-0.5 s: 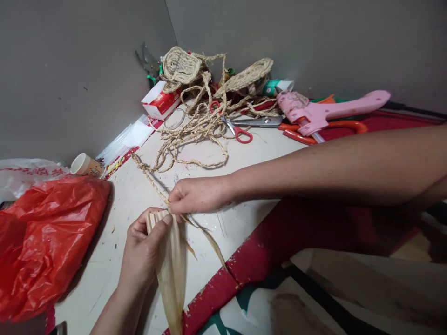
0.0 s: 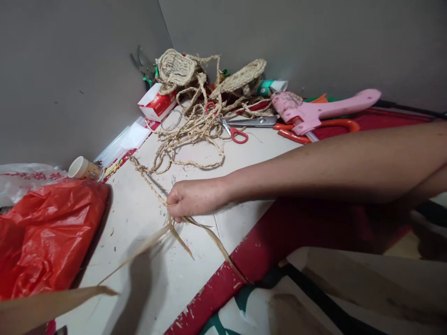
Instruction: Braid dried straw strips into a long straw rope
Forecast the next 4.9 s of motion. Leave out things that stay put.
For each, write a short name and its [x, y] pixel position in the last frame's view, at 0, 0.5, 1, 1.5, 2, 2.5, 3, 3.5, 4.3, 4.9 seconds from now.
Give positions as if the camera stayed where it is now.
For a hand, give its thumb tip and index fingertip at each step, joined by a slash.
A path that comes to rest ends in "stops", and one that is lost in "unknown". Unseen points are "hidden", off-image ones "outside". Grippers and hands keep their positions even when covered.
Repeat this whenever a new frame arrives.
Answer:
straw braid with loose ends: [156, 190] [155, 190] [154, 192] [152, 195] [153, 197] [153, 197] [154, 200] [154, 200] [153, 201] [156, 199]
wide dried straw husk: [149, 273] [126, 274] [102, 275] stops
right hand: [175, 215]/[181, 222] [173, 216]/[179, 226] [160, 210]/[170, 228] [157, 211]/[172, 229] [154, 218]/[176, 230] [162, 225]/[187, 214] [171, 224]/[184, 229] [166, 224]/[183, 218] [171, 228]/[174, 235] [181, 224]/[186, 232]

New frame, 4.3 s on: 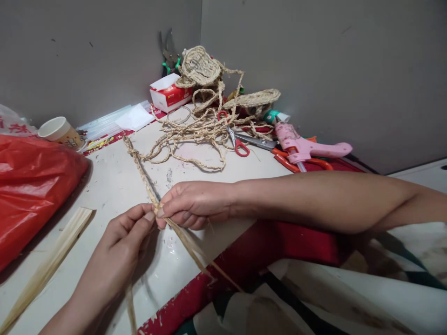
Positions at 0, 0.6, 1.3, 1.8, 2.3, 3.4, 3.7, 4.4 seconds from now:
left hand: [161, 212]/[162, 216] [162, 210]/[162, 228] [163, 212]/[162, 231] [167, 218]/[166, 227] [169, 215]/[167, 227] [162, 230]/[162, 233] [165, 219]/[169, 223] [162, 216]/[162, 231]
right hand: [161, 219]/[165, 227] [171, 218]/[174, 227] [171, 224]/[180, 238] [169, 236]/[193, 242] [162, 216]/[179, 225] [164, 223]/[172, 228] [164, 221]/[166, 233] [173, 215]/[181, 222]

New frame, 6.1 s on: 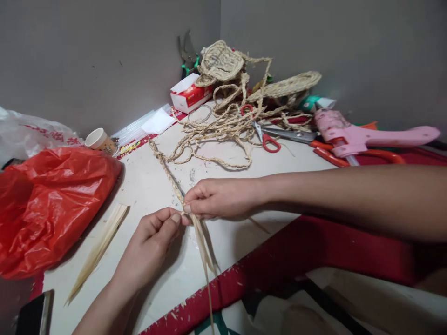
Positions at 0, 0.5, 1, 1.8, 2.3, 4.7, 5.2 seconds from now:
straw braid with loose ends: [175, 186] [175, 187] [173, 181] [176, 179] [179, 175] [179, 174] [175, 178]
wide dried straw husk: [100, 249] [119, 214] [132, 257] [198, 267] [198, 259] hidden [107, 253]
left hand: [183, 214]/[188, 229] [117, 223]/[110, 227] [134, 224]/[126, 208] [202, 234]/[186, 240] [194, 225]/[182, 231] unknown
right hand: [189, 213]/[199, 222] [186, 212]/[202, 213] [185, 211]/[201, 215] [180, 206]/[195, 218] [179, 199]/[199, 206] [180, 194]/[197, 207] [177, 200]/[193, 216]

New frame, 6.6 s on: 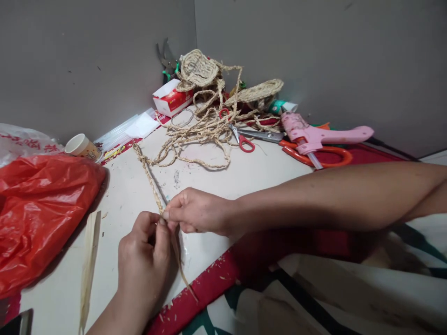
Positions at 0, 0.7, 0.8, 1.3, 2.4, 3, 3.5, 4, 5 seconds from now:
left hand: [168, 223]/[166, 231] [177, 227]/[169, 216] [183, 232]/[172, 211] [159, 217]/[156, 207] [175, 216]/[176, 236] [173, 217]/[172, 236] [177, 220]/[178, 240] [175, 224]/[178, 237] [177, 228]/[177, 238]
right hand: [166, 216]/[172, 232] [171, 222]/[178, 222] [172, 221]/[176, 223] [170, 226]/[160, 228] [178, 223]/[157, 195] [179, 217]/[184, 224] [184, 237]/[193, 246] [201, 255]/[210, 261] [169, 225]/[188, 222]

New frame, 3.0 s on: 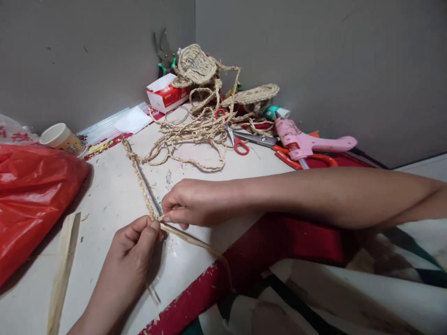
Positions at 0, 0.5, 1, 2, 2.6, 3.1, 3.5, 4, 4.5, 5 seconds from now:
left hand: [163, 221]/[161, 242] [167, 225]/[167, 247] [165, 229]/[168, 243] [167, 234]/[166, 244] [163, 231]/[168, 238] [166, 232]/[169, 237] [167, 252]/[163, 262] [169, 262]/[171, 271] [164, 233]/[170, 235] [164, 231]/[163, 251]
right hand: [169, 221]/[175, 228] [174, 243]/[185, 254] [193, 264]/[203, 273] [159, 231]/[179, 227] [167, 231]/[163, 224] [161, 232]/[180, 224] [165, 233]/[174, 243] [160, 237]/[167, 243] [170, 235]/[174, 247] [171, 230]/[184, 237]

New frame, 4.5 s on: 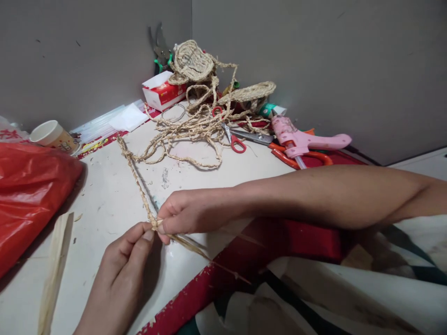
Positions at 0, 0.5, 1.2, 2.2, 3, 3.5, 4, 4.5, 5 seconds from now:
straw braid with loose ends: [142, 195] [143, 194] [143, 193] [145, 194] [142, 194] [142, 197] [142, 195] [106, 163] [116, 182]
wide dried straw husk: [56, 271] [56, 271] [56, 271] [56, 271] [56, 271] [56, 271] [56, 271] [56, 271] [49, 292]
left hand: [160, 232]/[166, 235] [160, 231]/[159, 251] [162, 233]/[167, 241] [161, 234]/[167, 238] [173, 262]/[172, 278] [161, 235]/[167, 228] [162, 231]/[163, 240] [161, 230]/[167, 232] [163, 232]/[172, 234]
right hand: [166, 235]/[170, 247] [167, 230]/[180, 236] [203, 281]/[211, 284] [156, 232]/[180, 232] [159, 245]/[175, 244] [164, 243]/[171, 249] [172, 233]/[183, 240] [104, 223]/[104, 226] [20, 251]/[20, 249]

